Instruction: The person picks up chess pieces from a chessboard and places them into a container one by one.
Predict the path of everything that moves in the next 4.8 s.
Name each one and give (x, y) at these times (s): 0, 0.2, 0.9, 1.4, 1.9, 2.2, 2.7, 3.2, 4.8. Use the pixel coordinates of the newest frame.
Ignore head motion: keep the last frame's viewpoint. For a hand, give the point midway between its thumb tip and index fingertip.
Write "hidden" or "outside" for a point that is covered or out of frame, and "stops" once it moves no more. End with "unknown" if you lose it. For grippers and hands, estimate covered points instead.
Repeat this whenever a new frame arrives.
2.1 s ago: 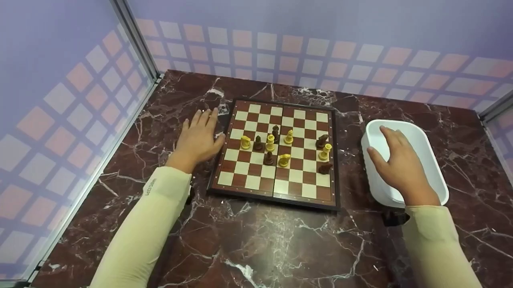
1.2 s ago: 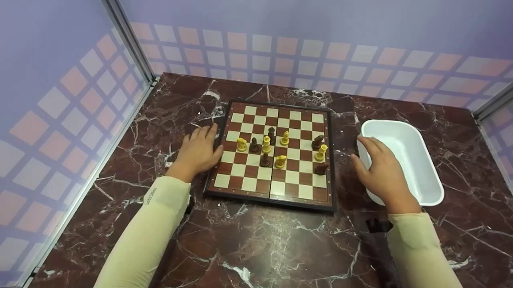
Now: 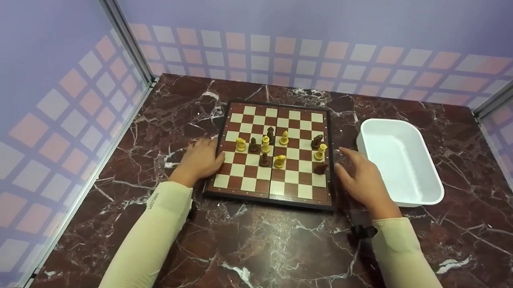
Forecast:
right hand: (335, 153) (332, 154) (325, 155) (320, 160) stops

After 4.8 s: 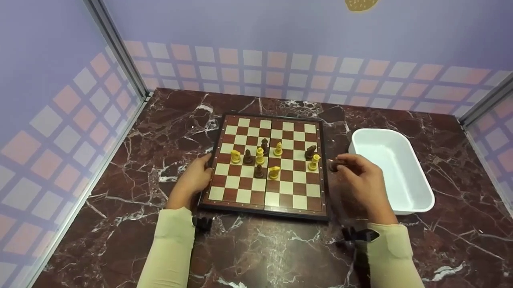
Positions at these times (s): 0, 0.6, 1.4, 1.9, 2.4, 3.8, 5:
dark brown chess knight: hidden (371, 159) (388, 179) stops

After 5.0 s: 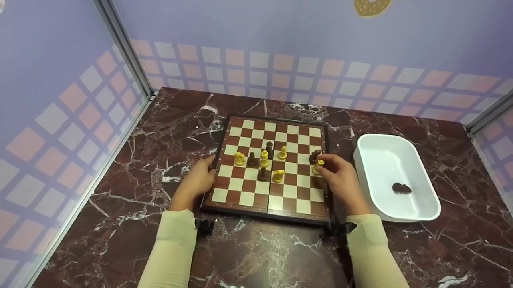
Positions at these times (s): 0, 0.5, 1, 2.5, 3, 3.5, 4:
tall yellow chess piece: (318, 167) (319, 167) (338, 160) (389, 163) (384, 203) stops
right hand: (314, 159) (317, 157) (336, 150) (389, 150) (396, 151) (382, 149) (365, 147)

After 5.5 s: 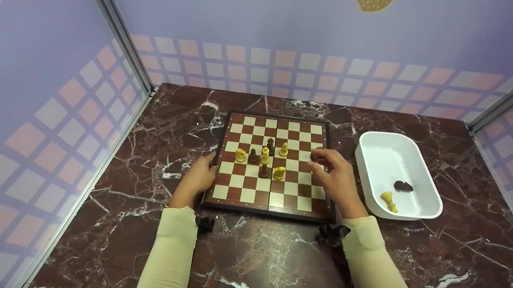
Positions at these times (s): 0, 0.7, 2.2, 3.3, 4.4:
yellow chess knight: (279, 173) (279, 173) (278, 173) (289, 166) (319, 156)
right hand: (307, 154) (288, 158) (274, 168) (287, 160) (319, 149)

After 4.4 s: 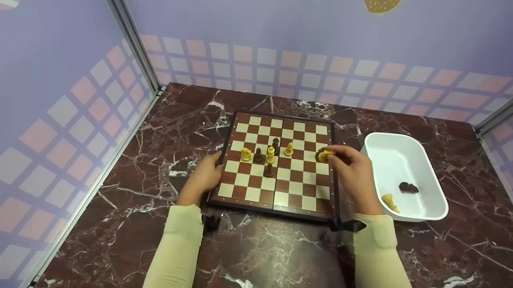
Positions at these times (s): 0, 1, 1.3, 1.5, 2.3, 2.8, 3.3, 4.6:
yellow chess knight: (325, 156) (365, 150) (379, 150) (387, 151) (398, 155) (403, 156) (398, 181) (398, 181)
right hand: (324, 149) (367, 143) (381, 143) (389, 143) (400, 147) (405, 148) (403, 146) (345, 137)

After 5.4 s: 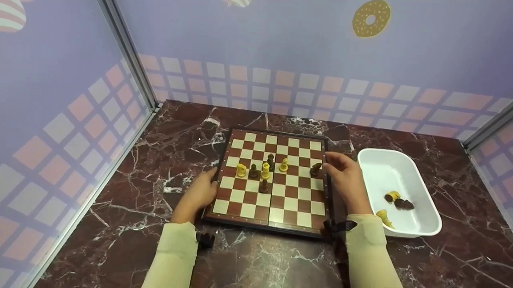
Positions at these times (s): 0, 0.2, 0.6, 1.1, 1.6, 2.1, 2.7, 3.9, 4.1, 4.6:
dark brown chess piece: (315, 170) (315, 170) (315, 170) (315, 170) (315, 171) (315, 171) (319, 168) (333, 163) (337, 161) (348, 159)
right hand: (321, 156) (318, 157) (314, 159) (314, 162) (315, 162) (315, 162) (319, 159) (333, 154) (338, 153) (350, 151)

